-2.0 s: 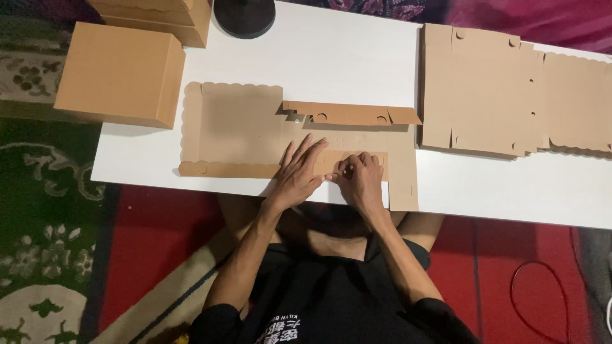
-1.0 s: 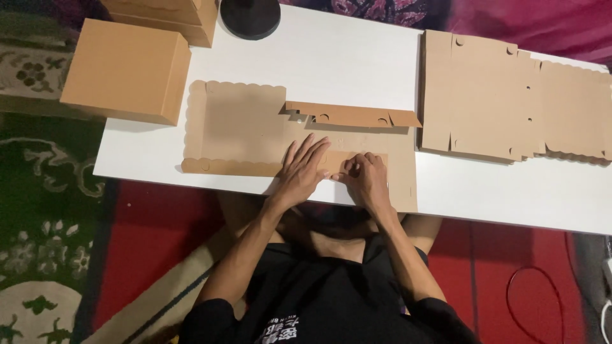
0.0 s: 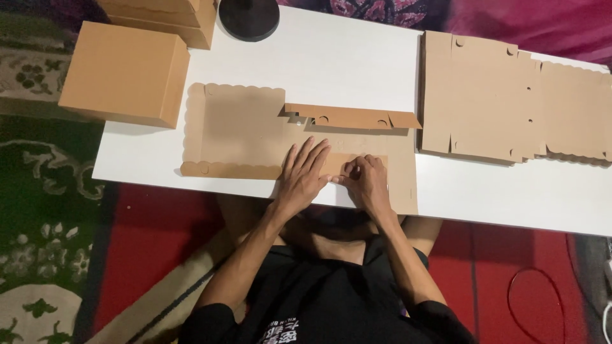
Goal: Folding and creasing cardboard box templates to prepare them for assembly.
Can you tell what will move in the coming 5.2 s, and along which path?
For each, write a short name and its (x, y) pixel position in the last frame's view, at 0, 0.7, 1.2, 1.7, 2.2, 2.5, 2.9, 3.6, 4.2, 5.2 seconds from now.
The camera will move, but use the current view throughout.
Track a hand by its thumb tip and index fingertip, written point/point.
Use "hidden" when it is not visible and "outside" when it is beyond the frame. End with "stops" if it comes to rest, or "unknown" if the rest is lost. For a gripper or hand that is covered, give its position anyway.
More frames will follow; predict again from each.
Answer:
left hand: (331, 177)/(328, 148) (330, 176)/(334, 152) (340, 176)/(339, 148) (352, 177)/(339, 142) (358, 181)/(335, 145) (356, 180)/(335, 144) (311, 160)/(316, 149) (317, 171)/(308, 141) (315, 171)/(308, 142) (328, 175)/(330, 150)
right hand: (331, 183)/(347, 175) (349, 182)/(366, 175) (350, 183)/(368, 176) (376, 181)/(396, 180) (386, 185)/(396, 183) (381, 180)/(387, 177) (330, 169)/(344, 168) (320, 175)/(335, 168) (336, 178)/(353, 172) (344, 182)/(364, 179)

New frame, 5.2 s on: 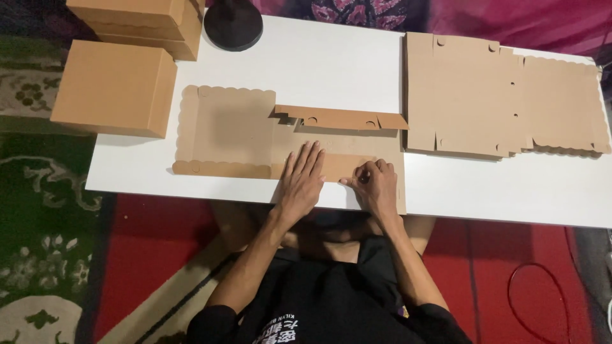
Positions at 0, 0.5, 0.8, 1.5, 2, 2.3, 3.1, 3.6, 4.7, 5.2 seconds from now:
left hand: (322, 177)/(324, 152) (333, 180)/(323, 150) (339, 179)/(320, 147) (337, 180)/(319, 149) (323, 177)/(323, 155) (265, 178)/(267, 170) (275, 179)/(260, 175) (274, 179)/(260, 174) (208, 176)/(204, 168) (205, 175)/(189, 170)
right hand: (339, 183)/(358, 179) (341, 182)/(358, 178) (341, 183)/(359, 179) (378, 186)/(385, 183) (372, 170)/(377, 169) (316, 181)/(323, 182) (274, 181)/(297, 175) (307, 186)/(326, 179) (228, 172)/(238, 162) (236, 169)/(244, 155)

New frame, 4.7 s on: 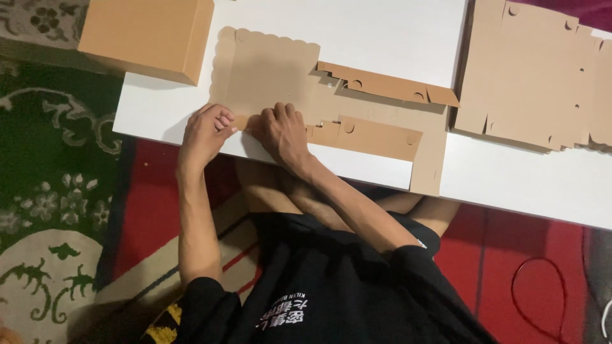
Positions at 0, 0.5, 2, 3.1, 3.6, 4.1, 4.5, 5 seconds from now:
left hand: (236, 130)/(232, 121) (232, 128)/(215, 121) (356, 139)/(358, 128) (344, 142)/(352, 124) (332, 137)/(335, 118) (332, 140)/(338, 118) stops
right hand: (256, 128)/(268, 119) (264, 126)/(274, 111) (380, 135)/(397, 133) (408, 155)/(423, 149) (374, 150)/(383, 146) (334, 146)/(356, 142) (352, 151)/(371, 145) (401, 155)/(416, 154)

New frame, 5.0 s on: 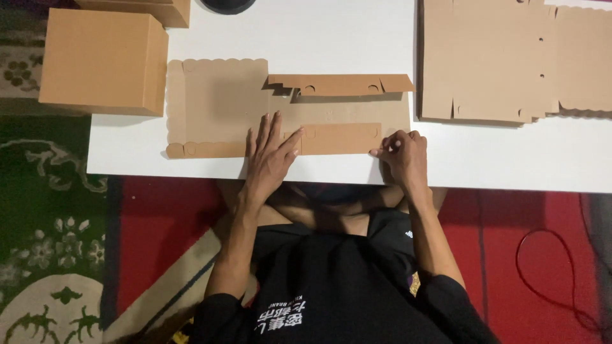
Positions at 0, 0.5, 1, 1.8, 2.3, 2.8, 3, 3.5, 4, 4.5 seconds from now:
flat cardboard box template with scalloped lid: (287, 113) (282, 113) (278, 112) (278, 111) (280, 109) (273, 112) stops
left hand: (295, 150)/(302, 130) (292, 151)/(298, 135) (296, 151)/(297, 131) (333, 144)/(338, 130) (363, 150)/(365, 138) (364, 153)/(364, 142) (364, 158)/(366, 145) stops
right hand: (371, 153)/(385, 150) (385, 147)/(395, 146) (305, 158)/(318, 148) (393, 183)/(393, 165) (385, 143)/(407, 127) (371, 154)/(388, 141) (369, 160)/(386, 143) (392, 161)/(413, 156) (374, 156)/(384, 148) (372, 156)/(383, 148)

